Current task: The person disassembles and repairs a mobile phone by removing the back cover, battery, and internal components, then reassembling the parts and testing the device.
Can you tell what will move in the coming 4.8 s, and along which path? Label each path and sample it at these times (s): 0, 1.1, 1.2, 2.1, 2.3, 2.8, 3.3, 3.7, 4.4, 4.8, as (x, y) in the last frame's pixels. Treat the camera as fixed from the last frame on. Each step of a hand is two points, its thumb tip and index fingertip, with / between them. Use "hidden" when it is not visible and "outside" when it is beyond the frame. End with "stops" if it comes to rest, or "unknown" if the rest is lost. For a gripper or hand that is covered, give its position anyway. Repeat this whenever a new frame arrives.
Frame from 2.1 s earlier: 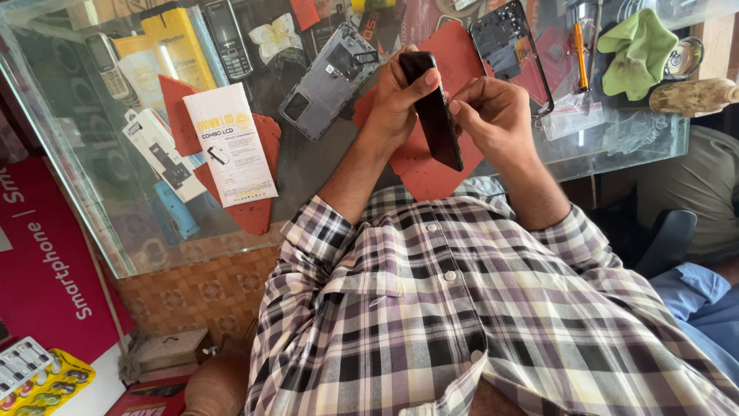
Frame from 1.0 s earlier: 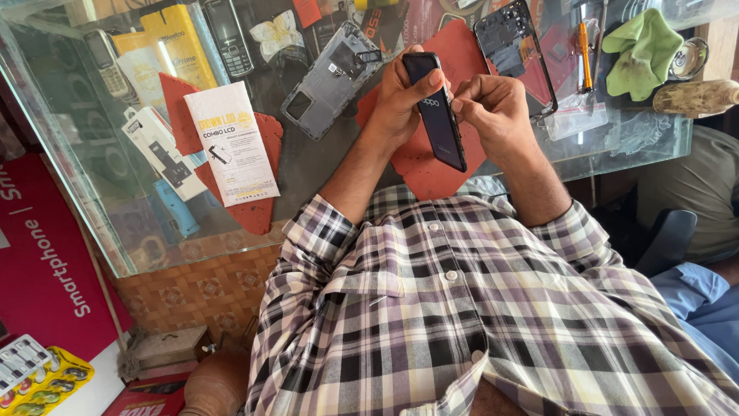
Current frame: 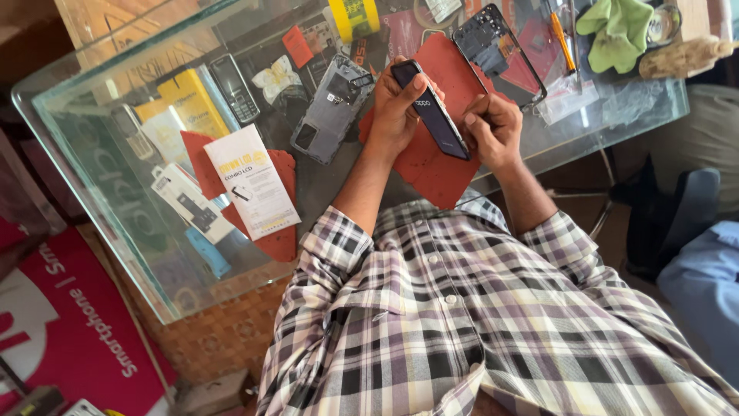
black Oppo smartphone with open back: (432, 110) (432, 115) (434, 114) (443, 91) (445, 93) (443, 92) (446, 92) (443, 97) (418, 117) (411, 119)
left hand: (421, 77)/(415, 70) (429, 73)/(429, 73) (433, 75)/(431, 65) (399, 52)/(427, 53) (388, 43)/(430, 60) (397, 50)/(460, 48) (401, 52)/(468, 51) (451, 79)/(448, 38) (394, 89)/(414, 64) (374, 86)/(416, 65)
right hand: (472, 114)/(473, 122) (470, 118)/(470, 126) (469, 116)/(468, 123) (451, 118)/(451, 100) (455, 119)/(450, 98) (455, 119)/(448, 88) (466, 106)/(461, 104) (449, 120)/(455, 103) (485, 99)/(451, 106) (483, 96)/(456, 114)

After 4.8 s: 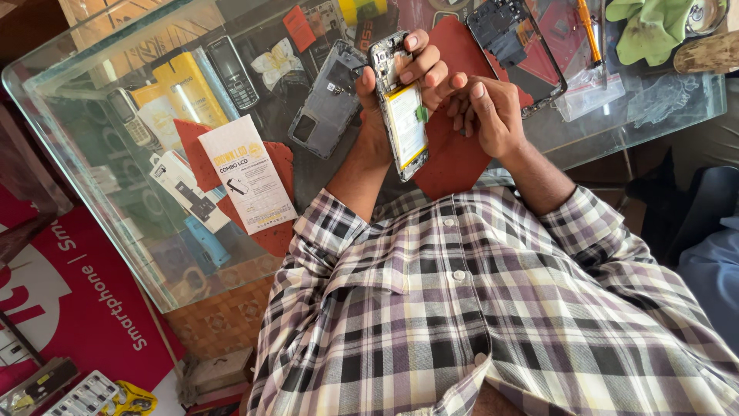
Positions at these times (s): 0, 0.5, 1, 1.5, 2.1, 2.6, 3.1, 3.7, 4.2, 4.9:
black Oppo smartphone with open back: (401, 106) (406, 110) (402, 105) (402, 108) (421, 102) (433, 77) (441, 78) stops
left hand: (361, 71)/(408, 49) (372, 82)/(407, 54) (365, 72)/(401, 48) (366, 78)/(404, 51) (399, 64)/(414, 43) (420, 37)/(427, 35) (389, 38)/(433, 38) stops
right hand: (480, 84)/(454, 103) (470, 84)/(454, 106) (470, 84)/(446, 98) (469, 81)/(444, 96) (473, 82)/(445, 99) (460, 90)/(453, 87) (457, 89)/(457, 83) stops

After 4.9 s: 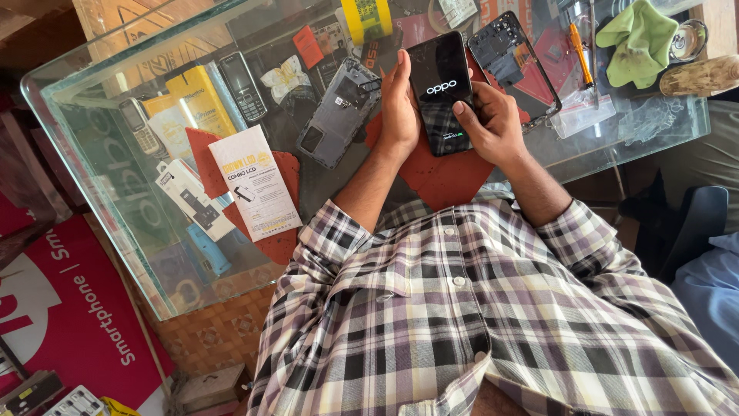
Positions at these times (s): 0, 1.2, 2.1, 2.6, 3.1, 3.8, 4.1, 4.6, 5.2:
black Oppo smartphone with open back: (443, 94) (448, 95) (441, 107) (440, 109) (434, 107) (436, 100) stops
left hand: (397, 56)/(434, 57) (406, 60)/(428, 82) (406, 53)/(440, 52) (405, 53)/(437, 54) (397, 53)/(430, 50) (385, 55)/(419, 62) (388, 52)/(415, 56) (392, 53)/(418, 57) (393, 56)/(420, 53)
right hand: (456, 103)/(457, 101) (466, 104)/(460, 105) (467, 108)/(451, 105) (467, 112)/(449, 103) (460, 108)/(444, 103) (462, 97)/(445, 87) stops

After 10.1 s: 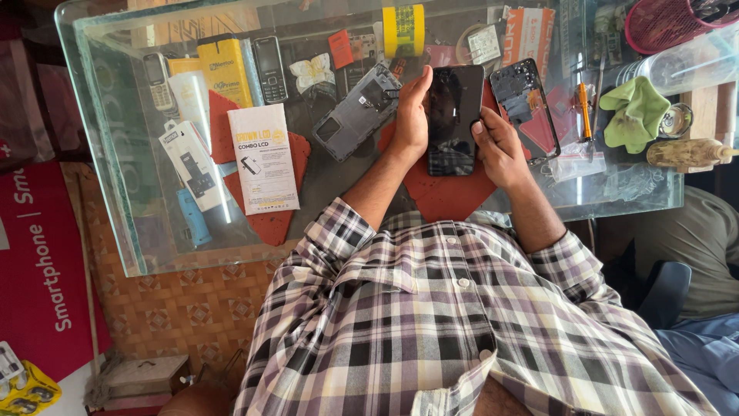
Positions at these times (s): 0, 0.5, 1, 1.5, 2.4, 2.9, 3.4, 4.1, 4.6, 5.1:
black Oppo smartphone with open back: (455, 120) (454, 120) (481, 128) (489, 127) (485, 128) (485, 128) (465, 133) (460, 125) (456, 127) (453, 110)
left hand: (425, 68)/(451, 79) (434, 68)/(454, 83) (447, 92)/(469, 73) (487, 122)/(485, 59) (488, 141)/(488, 60) (470, 119)/(484, 64) (458, 86)/(472, 72) (447, 79)/(449, 90) (447, 84)/(448, 91) (433, 90)/(432, 75)
right hand: (476, 123)/(464, 111) (476, 123)/(464, 111) (496, 118)/(472, 108) (507, 119)/(469, 104) (499, 121)/(474, 112) (502, 118)/(480, 111) (490, 125)/(472, 118) (522, 129)/(521, 115) (498, 147)/(502, 127) (566, 153)/(556, 158)

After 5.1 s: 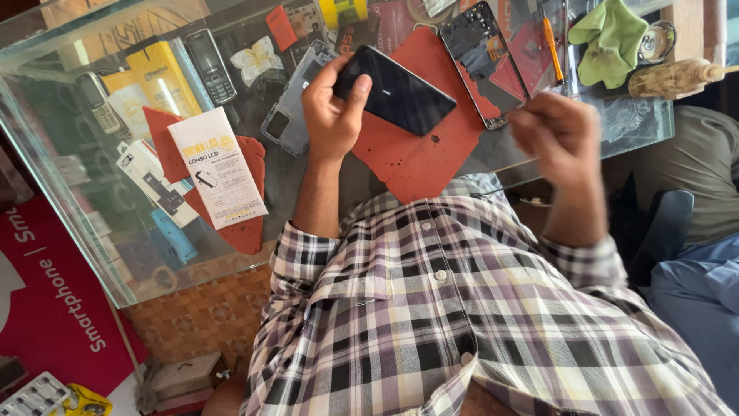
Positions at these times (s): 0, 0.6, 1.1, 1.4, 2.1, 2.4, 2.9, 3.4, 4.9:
black Oppo smartphone with open back: (394, 92) (388, 121) (345, 103) (316, 99) (302, 108) (305, 109) (319, 113) (322, 112) (389, 130)
large red rubber work mat: (413, 116) (413, 116) (374, 112) (339, 113) (334, 112) (334, 112) (336, 110) (340, 115) (406, 143)
black phone midframe: (485, 65) (485, 65) (485, 65) (414, 92) (403, 108) (419, 100) (441, 88) stops
left hand: (366, 77)/(363, 60) (352, 136)/(352, 128) (311, 124)/(303, 109) (289, 126)/(280, 112) (283, 132)/(275, 122) (286, 133)/(279, 123) (301, 136)/(297, 129) (298, 135)/(295, 127) (393, 169)/(306, 84)
right hand: (520, 113)/(513, 119) (501, 188)/(499, 177) (418, 162)/(438, 125) (379, 193)/(387, 144) (379, 177)/(370, 158) (428, 140)/(413, 138) (372, 147)/(360, 119) (376, 142)/(374, 130) (427, 140)/(416, 121)

